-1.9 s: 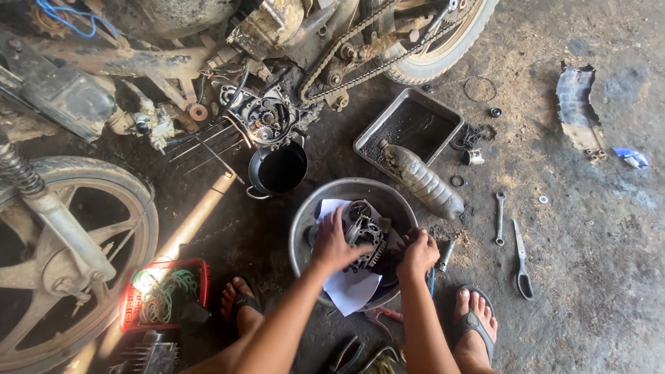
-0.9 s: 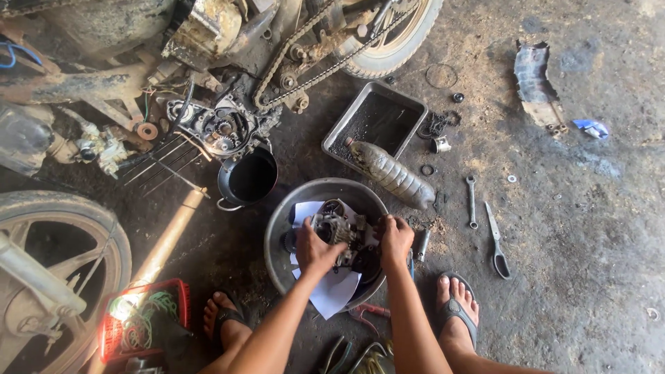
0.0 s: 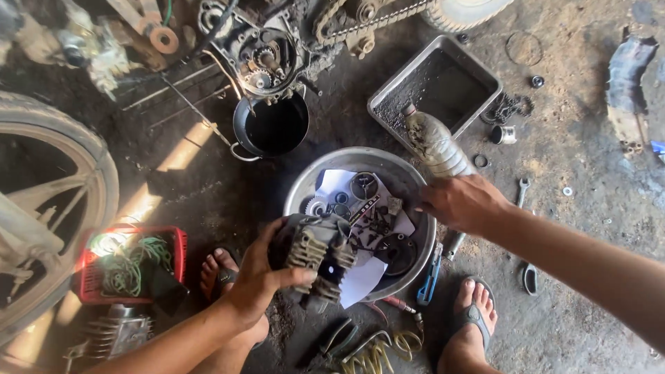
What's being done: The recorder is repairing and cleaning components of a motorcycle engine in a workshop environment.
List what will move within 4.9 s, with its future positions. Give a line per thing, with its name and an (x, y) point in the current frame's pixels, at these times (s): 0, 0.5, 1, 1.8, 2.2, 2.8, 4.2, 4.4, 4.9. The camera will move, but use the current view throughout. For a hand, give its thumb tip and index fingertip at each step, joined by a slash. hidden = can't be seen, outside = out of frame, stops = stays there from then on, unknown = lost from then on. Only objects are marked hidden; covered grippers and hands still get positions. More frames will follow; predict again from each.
finned metal cylinder head: (313, 260) (305, 289) (304, 287) (310, 289) (311, 291) (312, 293) (314, 298) stops
left hand: (306, 274)/(304, 226) (295, 287)/(289, 243) (299, 279)/(290, 246) (305, 286)/(295, 248) (304, 288)/(295, 250) (304, 288)/(297, 249) (306, 295)/(302, 257) stops
right hand: (421, 210)/(424, 191) (385, 222)/(382, 220) (375, 223)/(374, 219) (381, 234)/(365, 227) (365, 226)/(365, 220) (378, 195)/(369, 194) (389, 203)/(382, 197) (387, 209)/(378, 202) (394, 209)/(385, 208)

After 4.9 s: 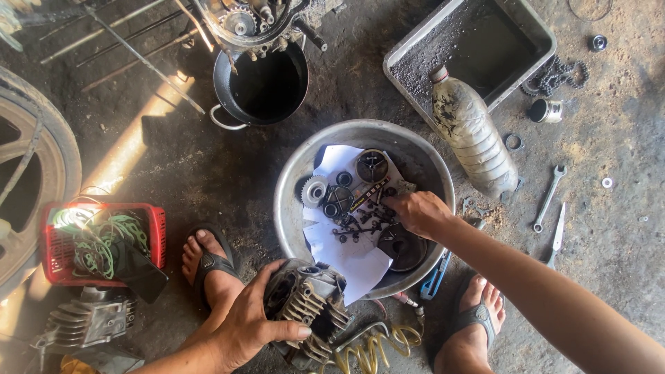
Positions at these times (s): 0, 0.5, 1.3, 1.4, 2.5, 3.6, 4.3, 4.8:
small square engine cover plate: (338, 202) (338, 202) (338, 202) (338, 202) (338, 202) (338, 202) (334, 190) (338, 179)
right hand: (399, 206)/(389, 204) (401, 210)/(384, 209) (401, 213)/(385, 210) (395, 214)/(384, 208) (374, 222)/(373, 217) (380, 186)/(388, 195) (358, 197)/(349, 195) (377, 199)/(368, 196)

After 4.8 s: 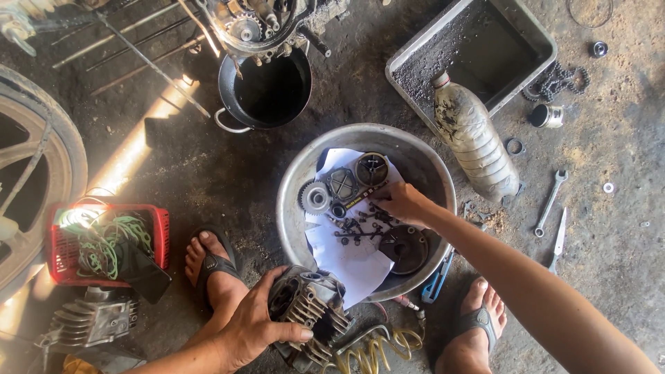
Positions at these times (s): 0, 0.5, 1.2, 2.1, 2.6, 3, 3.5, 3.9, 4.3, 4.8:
finned metal cylinder head: (310, 314) (307, 314) (307, 314) (310, 311) (312, 308) (325, 306) (333, 307) (332, 308) (333, 307) (342, 304)
small metal bolt: hidden hidden hidden (366, 194) (365, 221) (351, 276) (334, 280) (328, 278) hidden hidden
left hand: (301, 328)/(294, 271) (298, 327)/(293, 274) (298, 326)/(295, 274) (300, 323)/(295, 270) (304, 319)/(300, 265) (318, 321)/(312, 263) (327, 324)/(318, 265) (330, 323)/(324, 263) (333, 321)/(324, 261) (336, 317)/(329, 259)
right hand: (379, 204)/(370, 201) (389, 200)/(395, 206) (386, 218)/(381, 220) (371, 194)/(367, 199) (366, 228)/(364, 232) (358, 281)/(355, 273) (342, 288)/(342, 279) (346, 301)/(337, 286) (336, 291)/(349, 282) (333, 288)/(345, 276)

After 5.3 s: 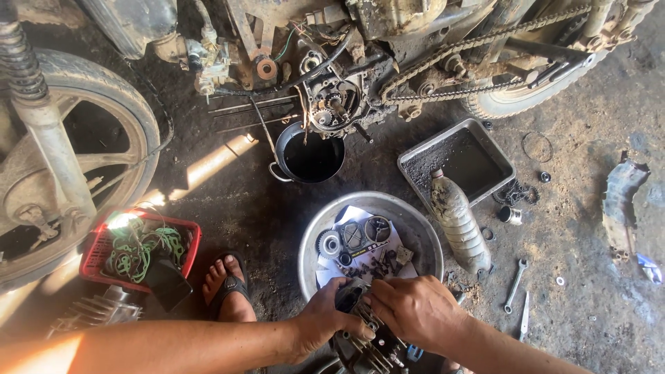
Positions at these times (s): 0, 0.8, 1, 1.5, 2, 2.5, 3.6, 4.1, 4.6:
finned metal cylinder head: (367, 327) (366, 312) (366, 311) (366, 311) (365, 310) (367, 313) (372, 307) (275, 238) outside
left hand: (366, 334)/(358, 291) (365, 297)/(366, 286) (362, 296)/(365, 284) (363, 294)/(358, 283) (367, 295)/(363, 286) (363, 299)/(354, 277) (368, 294)/(362, 270) (240, 275)/(230, 229) outside
right hand: (370, 304)/(381, 301) (353, 318)/(364, 299) (344, 319)/(357, 299) (357, 332)/(346, 313) (358, 324)/(348, 312) (354, 330)/(348, 317) (363, 339)/(350, 323) (415, 214)/(403, 201) outside

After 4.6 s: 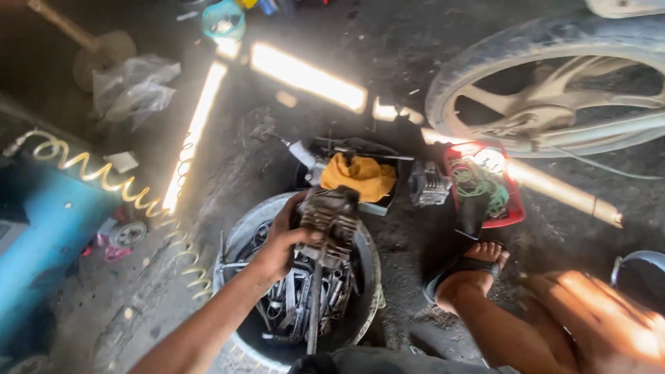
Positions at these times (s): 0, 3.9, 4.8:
finned metal cylinder head: (328, 223) hidden outside
T-handle socket wrench: (315, 303) (559, 106) outside
left hand: (316, 235)/(316, 192) (452, 58)/(495, 98) outside

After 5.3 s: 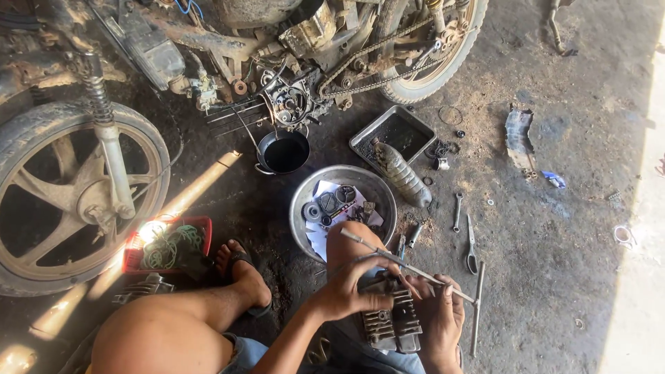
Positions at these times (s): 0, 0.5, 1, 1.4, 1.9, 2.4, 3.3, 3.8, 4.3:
T-handle socket wrench: (421, 273) (520, 278) (477, 268) (456, 273) (448, 257) (444, 257) (447, 262) (451, 242) (451, 253)
left hand: (388, 286)/(394, 263) (384, 321)/(397, 279) (388, 319)/(398, 297) (390, 317)/(397, 297) (391, 313)/(397, 278) (390, 313)/(398, 270) (389, 309)/(394, 285) stops
right hand: (449, 287)/(436, 276) (538, 286)/(520, 271) (479, 262)/(469, 254) (454, 275)/(445, 268) (446, 262)/(439, 257) (441, 261)/(433, 258) (444, 217)/(457, 220) (544, 209)/(523, 226) (522, 211)/(503, 203)

